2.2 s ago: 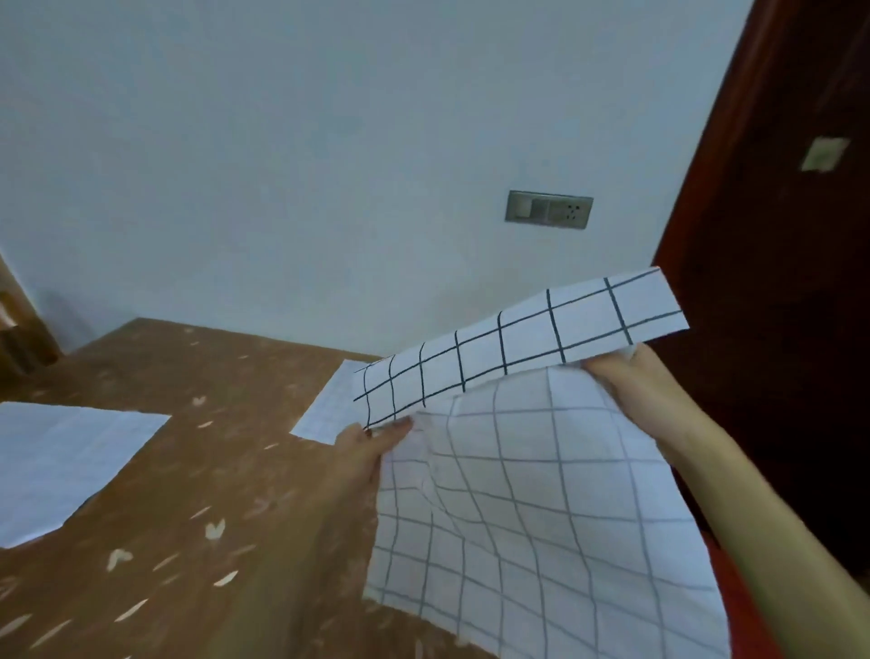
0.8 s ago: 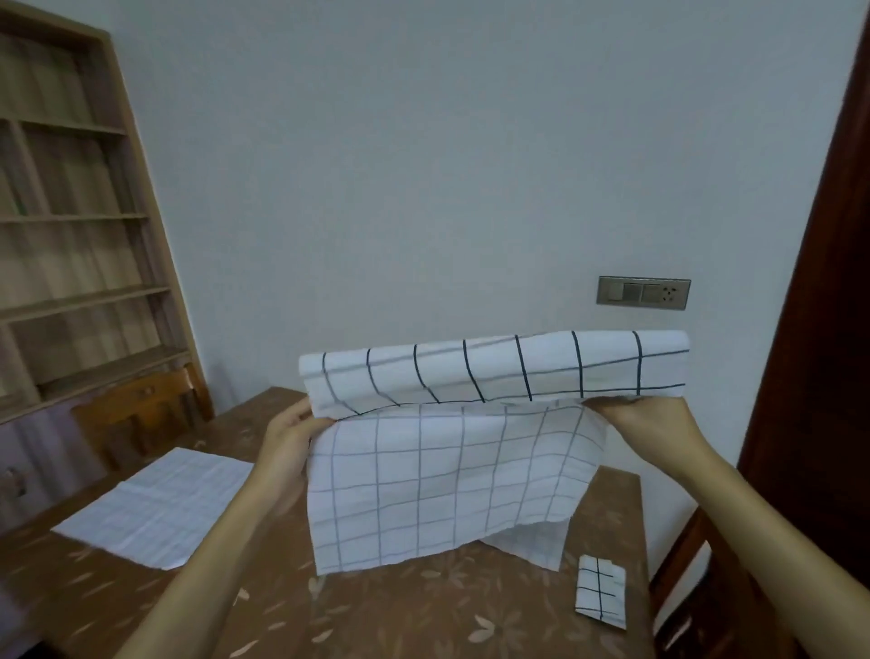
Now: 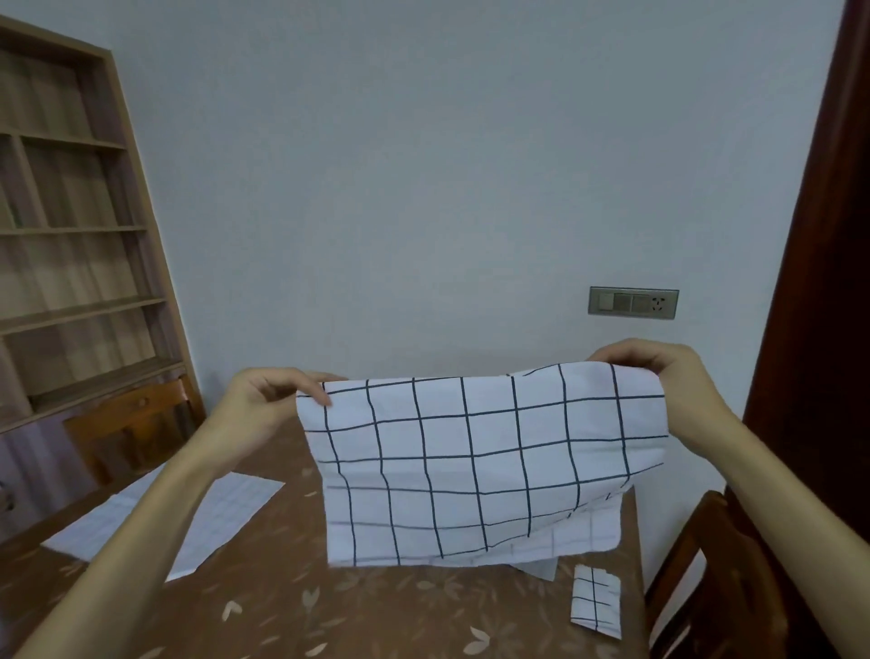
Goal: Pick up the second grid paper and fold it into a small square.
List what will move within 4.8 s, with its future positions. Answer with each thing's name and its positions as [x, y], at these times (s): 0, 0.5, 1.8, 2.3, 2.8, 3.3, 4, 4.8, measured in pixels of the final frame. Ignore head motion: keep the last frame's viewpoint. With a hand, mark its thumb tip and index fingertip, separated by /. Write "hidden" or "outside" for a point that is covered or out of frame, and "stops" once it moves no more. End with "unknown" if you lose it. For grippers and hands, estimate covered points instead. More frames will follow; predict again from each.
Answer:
white grid paper: [478, 462] [467, 470] [445, 462] [450, 453] [475, 441] [480, 480] [446, 471] [460, 473]
left hand: [318, 396]/[329, 403] [297, 392]/[323, 382] [381, 380]/[381, 372] [370, 365]/[378, 359] [404, 458]/[409, 424] [388, 427]/[404, 421] [385, 414]/[380, 404] [422, 477]/[430, 446]
right hand: [601, 386]/[590, 373] [566, 379]/[562, 358] [524, 387]/[514, 373] [509, 430]/[498, 412] [516, 417]/[510, 410] [537, 417]/[526, 384] [544, 398]/[526, 382] [502, 402]/[500, 409]

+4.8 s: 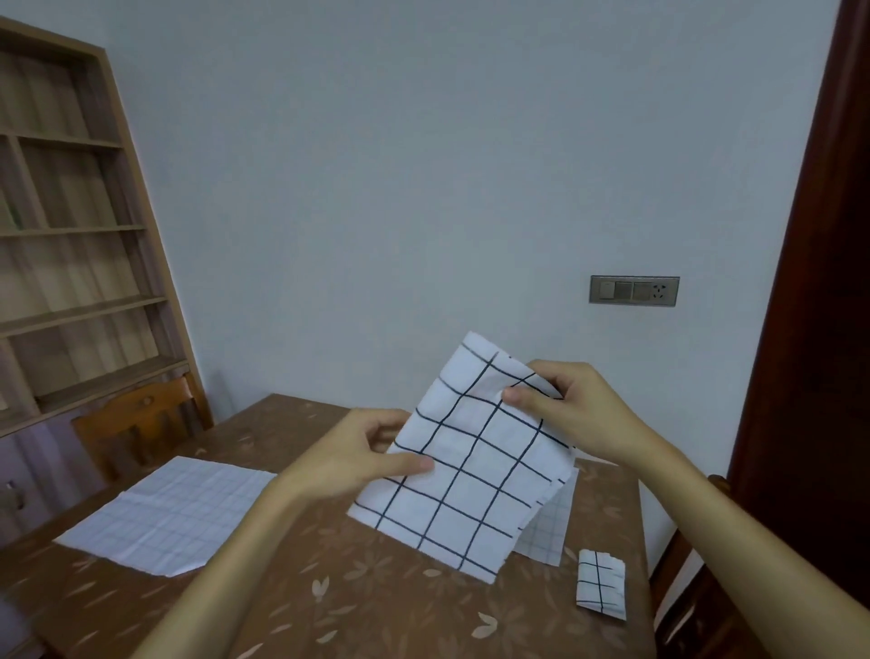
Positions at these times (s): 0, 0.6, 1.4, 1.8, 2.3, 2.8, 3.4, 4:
white grid paper: [466, 458] [462, 407] [462, 400] [466, 447] [448, 433] [438, 505] [429, 506] [423, 523]
left hand: [429, 462]/[436, 433] [433, 417]/[428, 393] [397, 405]/[410, 394] [377, 416]/[393, 422] [388, 421]/[386, 388] [419, 498]/[427, 489] [392, 503]/[392, 489] [393, 518]/[392, 497]
right hand: [506, 388]/[504, 395] [508, 389]/[496, 371] [521, 402]/[505, 390] [527, 406]/[513, 416] [505, 413]/[494, 406] [469, 443]/[470, 420] [450, 498]/[446, 469] [450, 516]/[444, 500]

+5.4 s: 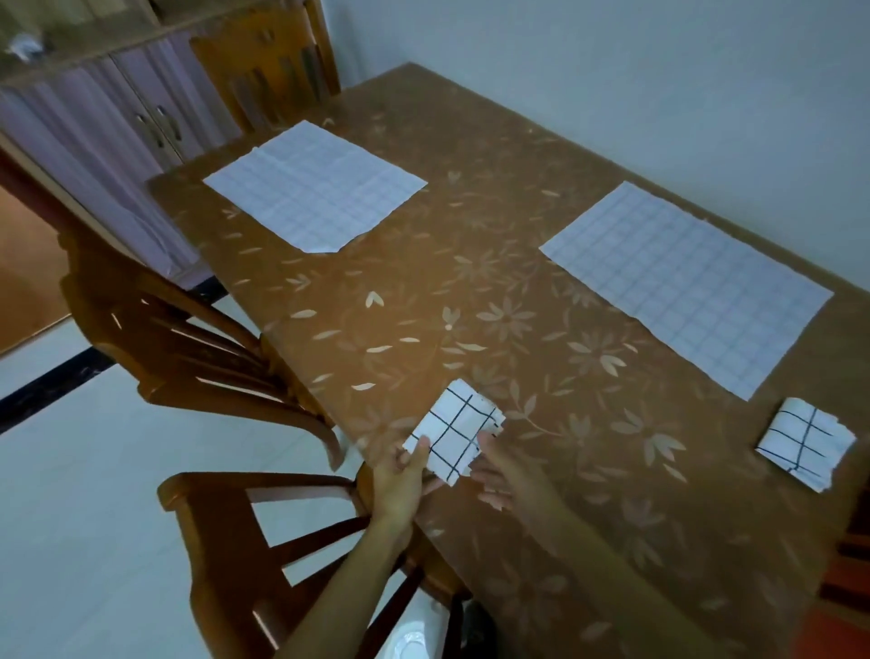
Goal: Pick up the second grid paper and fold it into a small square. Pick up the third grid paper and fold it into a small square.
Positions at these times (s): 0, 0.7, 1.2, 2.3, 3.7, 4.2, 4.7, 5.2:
white grid paper: [454, 429] [454, 461] [462, 460] [459, 444] [459, 444] hidden hidden hidden
white grid paper: [687, 283] [687, 283] [687, 283] [687, 283] [701, 274] [718, 292] [843, 336] outside
left hand: [427, 439]/[427, 439] [436, 456]/[425, 482] [453, 479]/[453, 442] [461, 455]/[443, 418] [727, 381]/[720, 356] [786, 319]/[776, 329] outside outside
right hand: [473, 433]/[470, 439] [481, 472]/[486, 455] [472, 501]/[466, 474] [480, 519]/[481, 504] [771, 397]/[758, 378] [790, 352]/[807, 343] outside outside

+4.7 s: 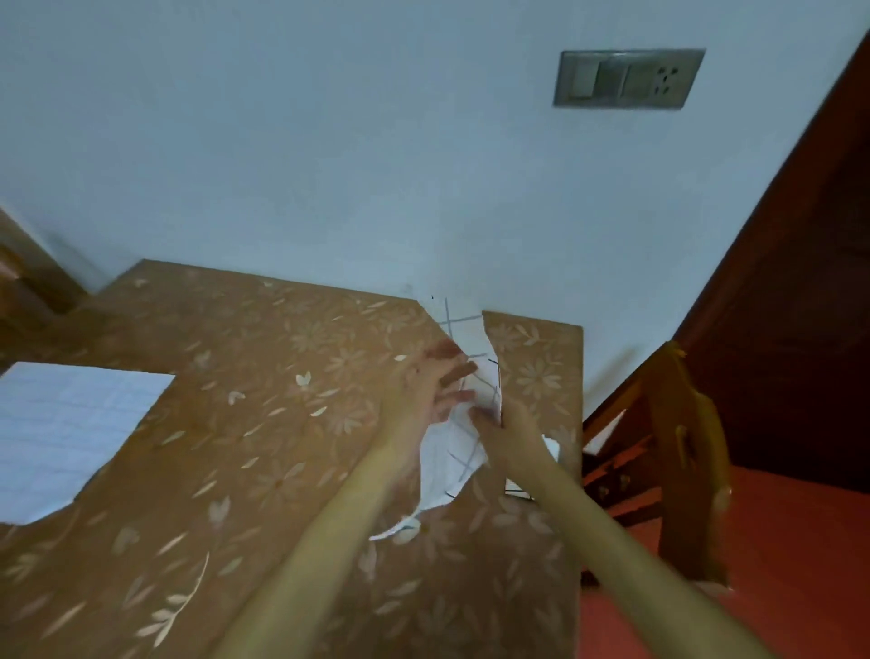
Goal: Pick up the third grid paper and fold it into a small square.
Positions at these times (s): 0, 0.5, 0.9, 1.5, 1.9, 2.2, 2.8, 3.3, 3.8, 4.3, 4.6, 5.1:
white grid paper: [455, 414] [511, 486] [552, 489] [504, 480] [489, 422] [447, 433] [432, 481] [511, 554] [482, 500] [381, 496] [431, 500] [422, 508]
left hand: [457, 361]/[462, 350] [402, 437]/[417, 465] [393, 392]/[412, 391] [311, 405]/[338, 384] [288, 406]/[241, 409] [241, 388]/[272, 347] [161, 415]/[104, 439] [228, 404]/[276, 378] [410, 447]/[406, 421] [264, 416]/[262, 345] [220, 394]/[267, 377] [241, 399]/[272, 373]
right hand: [480, 409]/[473, 424] [515, 421]/[481, 404] [671, 424]/[633, 397] [677, 372]/[655, 382] [720, 414]/[709, 436] [817, 417]/[764, 483] [731, 376]/[722, 283] [657, 397]/[562, 321] [616, 349]/[575, 280] [570, 425]/[538, 397] [570, 390]/[545, 400] [636, 360]/[569, 364]

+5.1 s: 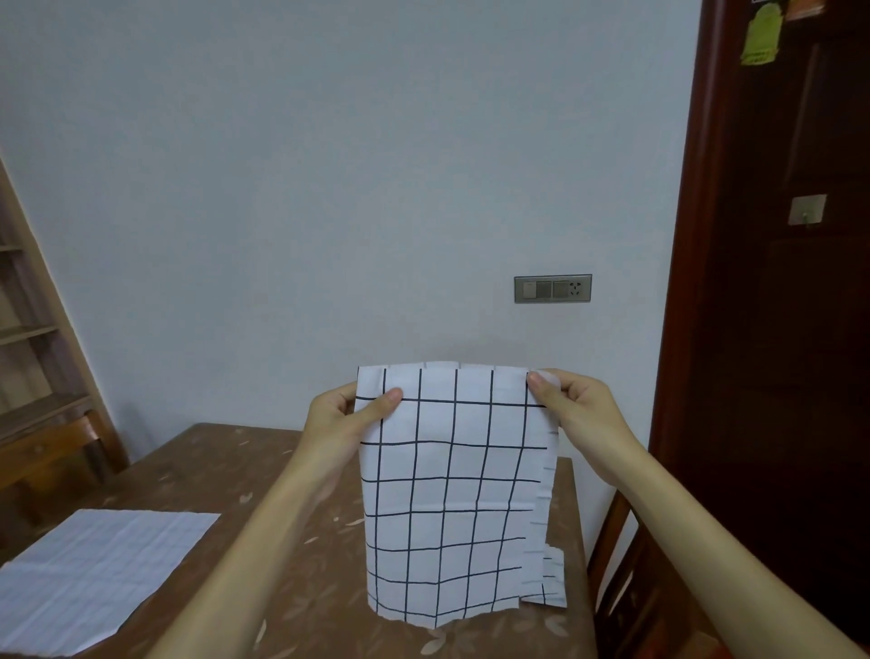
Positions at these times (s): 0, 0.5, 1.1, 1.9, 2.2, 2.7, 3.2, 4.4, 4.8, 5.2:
white grid paper: [458, 489] [463, 488] [441, 471] [483, 446] [465, 482] [444, 473] [434, 448] [454, 427] stops
left hand: [396, 392]/[401, 391] [389, 382]/[397, 391] [367, 341]/[372, 370] [407, 446]/[404, 457] [372, 431]/[381, 421] [329, 406]/[353, 409] [353, 398]/[347, 367] [424, 406]/[417, 393] [424, 404]/[412, 381] [440, 406]/[418, 376]
right hand: [532, 373]/[513, 383] [541, 362]/[516, 379] [494, 465]/[487, 441] [521, 404]/[520, 387] [545, 418]/[522, 408] [540, 398]/[513, 409] [502, 425]/[496, 394] [496, 374]/[497, 357] [477, 393]/[474, 380] [472, 386]/[471, 377]

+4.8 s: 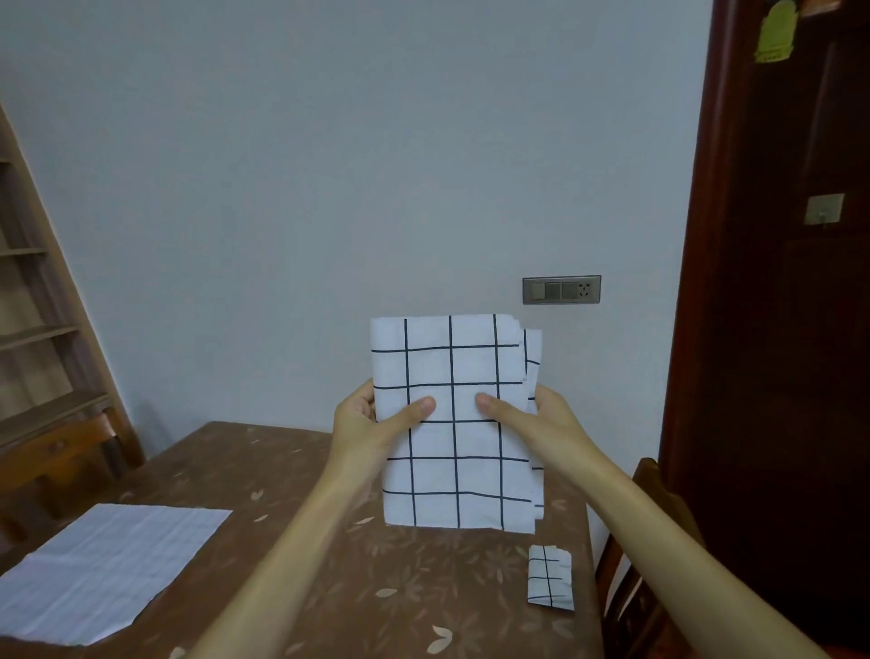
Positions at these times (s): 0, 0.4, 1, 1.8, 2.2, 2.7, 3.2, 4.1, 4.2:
white grid paper: [455, 421] [458, 421] [454, 401] [453, 434] [458, 466] [441, 444] [417, 498] outside outside
left hand: [429, 404]/[417, 381] [445, 405]/[424, 375] [410, 397]/[411, 381] [394, 412]/[387, 405] [439, 461]/[448, 450] [417, 446]/[418, 432] [384, 503]/[385, 479] outside outside
right hand: [481, 393]/[479, 380] [476, 386]/[475, 377] [483, 398]/[477, 382] [520, 382]/[503, 374] [491, 419]/[488, 370] [472, 439]/[487, 417] [454, 483]/[489, 405] outside outside

